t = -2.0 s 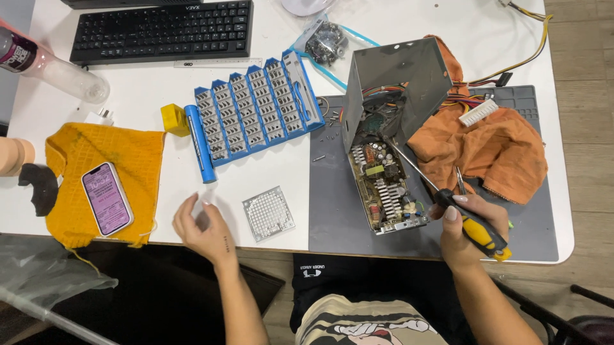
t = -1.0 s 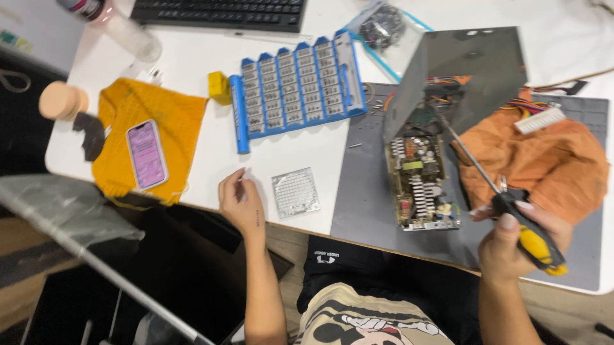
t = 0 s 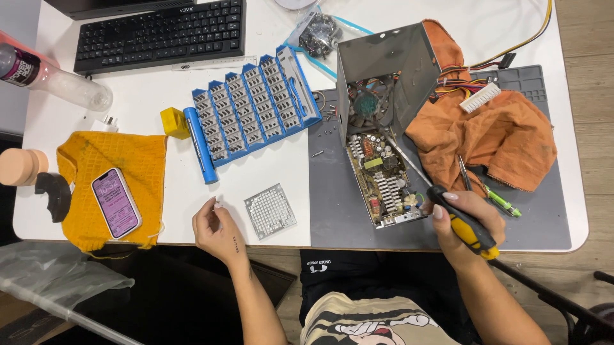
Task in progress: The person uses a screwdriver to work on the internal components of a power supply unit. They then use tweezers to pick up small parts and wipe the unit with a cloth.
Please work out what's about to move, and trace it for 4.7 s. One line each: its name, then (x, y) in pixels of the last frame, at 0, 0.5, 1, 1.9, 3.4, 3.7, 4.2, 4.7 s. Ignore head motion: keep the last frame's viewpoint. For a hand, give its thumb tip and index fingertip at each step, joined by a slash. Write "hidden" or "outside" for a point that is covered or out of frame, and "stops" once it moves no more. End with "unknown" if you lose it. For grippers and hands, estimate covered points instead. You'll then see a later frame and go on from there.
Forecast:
black and yellow screwdriver: (437, 196) (441, 179) (437, 173) (440, 178) (447, 170) (446, 176) stops
right hand: (437, 206)/(450, 199) (442, 190)/(456, 183) (431, 179)/(445, 173) (442, 187)/(455, 181) (456, 179)/(466, 170) (448, 186)/(461, 178) stops

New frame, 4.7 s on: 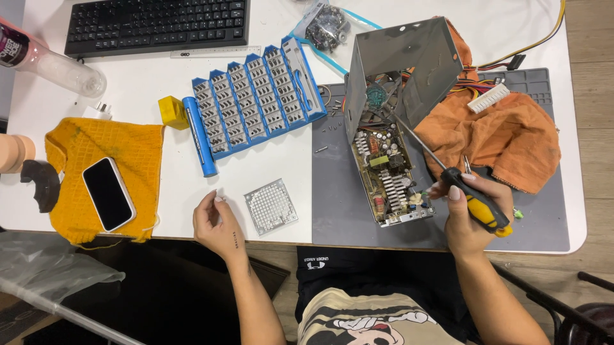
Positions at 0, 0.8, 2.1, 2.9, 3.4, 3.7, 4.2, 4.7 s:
black and yellow screwdriver: (451, 177) (448, 176) (453, 170) (455, 162) (456, 167) (452, 170) stops
right hand: (454, 187)/(466, 180) (453, 186)/(466, 179) (459, 178)/(476, 178) (465, 166)/(478, 165) (467, 172)/(478, 168) (461, 174)/(471, 169) (457, 175)/(470, 172) (457, 183)/(469, 176)

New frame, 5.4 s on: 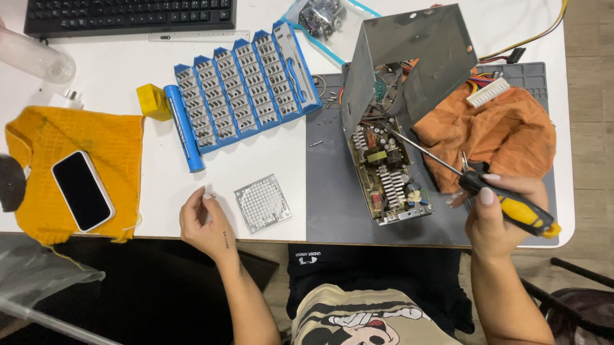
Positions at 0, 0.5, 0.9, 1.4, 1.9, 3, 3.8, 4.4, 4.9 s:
black and yellow screwdriver: (470, 182) (463, 168) (488, 155) (469, 154) (443, 153) (510, 174) (492, 167) (543, 164) (557, 184)
right hand: (486, 189)/(494, 181) (473, 164)/(486, 164) (505, 152)/(516, 152) (484, 145)/(501, 147) (457, 151)/(467, 148) (530, 165)/(547, 168) (514, 157)/(520, 162) (577, 154)/(558, 155) (594, 173)/(574, 173)

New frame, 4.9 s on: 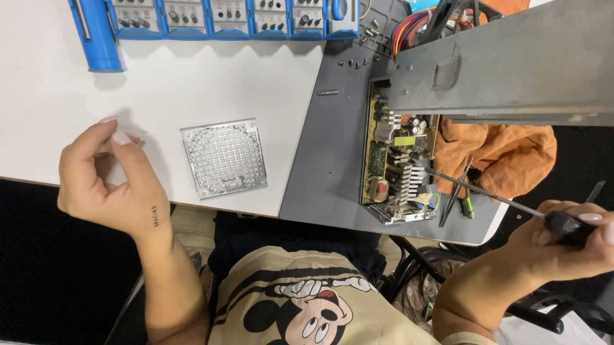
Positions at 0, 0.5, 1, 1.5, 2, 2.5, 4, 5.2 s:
black and yellow screwdriver: (560, 223) (555, 188) (538, 185) (534, 206) (560, 237) (569, 233) (562, 263) (275, 182)
left hand: (112, 133)/(110, 126) (113, 135)/(109, 129) (114, 134)/(110, 126) (112, 135)/(110, 124) (113, 134)/(112, 122) (115, 136)/(114, 121) (118, 127)/(122, 107) (323, 194)/(298, 226)
right hand: (605, 229)/(580, 219) (595, 190)/(576, 188) (575, 182)/(554, 183) (576, 204)/(554, 206) (600, 238)/(574, 233) (603, 239)/(584, 232) (593, 277)/(569, 271) (462, 230)/(477, 228)

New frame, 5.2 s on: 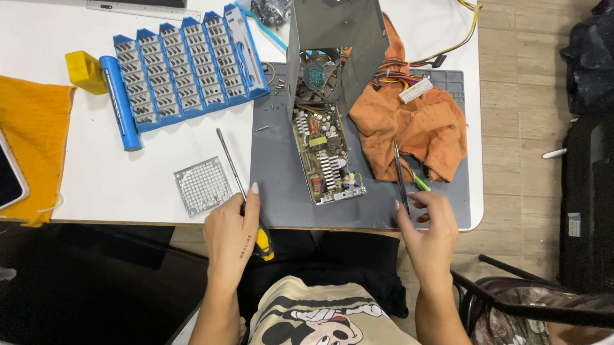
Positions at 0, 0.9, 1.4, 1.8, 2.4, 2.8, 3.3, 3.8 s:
black and yellow screwdriver: (245, 203) (237, 188) stops
metal tweezers: (401, 180) (436, 188) (426, 195) (421, 190) (418, 185) (419, 179) (426, 187) (417, 189)
left hand: (254, 190)/(249, 222) (237, 164)/(227, 190) (140, 166)/(153, 189) (141, 167)/(154, 191) (142, 168)/(154, 191) (143, 169)/(157, 185) stops
right hand: (398, 206)/(406, 199) (441, 195)/(442, 191) (438, 203)/(429, 204) (426, 195)/(418, 194) (426, 195)/(420, 192) (400, 173)/(404, 164) (400, 176)/(406, 165) (395, 179)/(400, 168)

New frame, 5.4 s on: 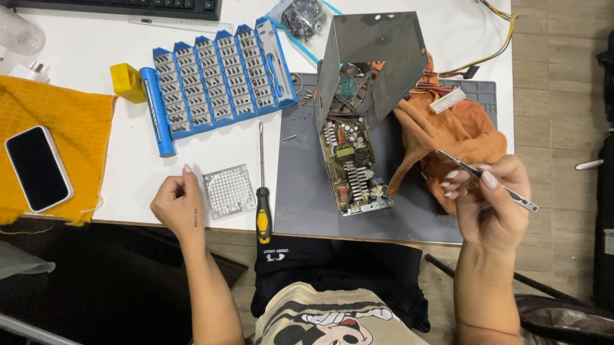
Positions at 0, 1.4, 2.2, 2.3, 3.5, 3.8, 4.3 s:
metal tweezers: (483, 177) hidden (369, 153) (371, 157) (347, 143) (370, 154) (363, 146)
orange cloth: (449, 142) (525, 142) (426, 159) stops
right hand: (484, 179)/(488, 180) outside (358, 154)/(360, 150) (353, 152)/(355, 149) (346, 153)/(345, 149) (364, 157)/(368, 157) (364, 157)/(367, 155)

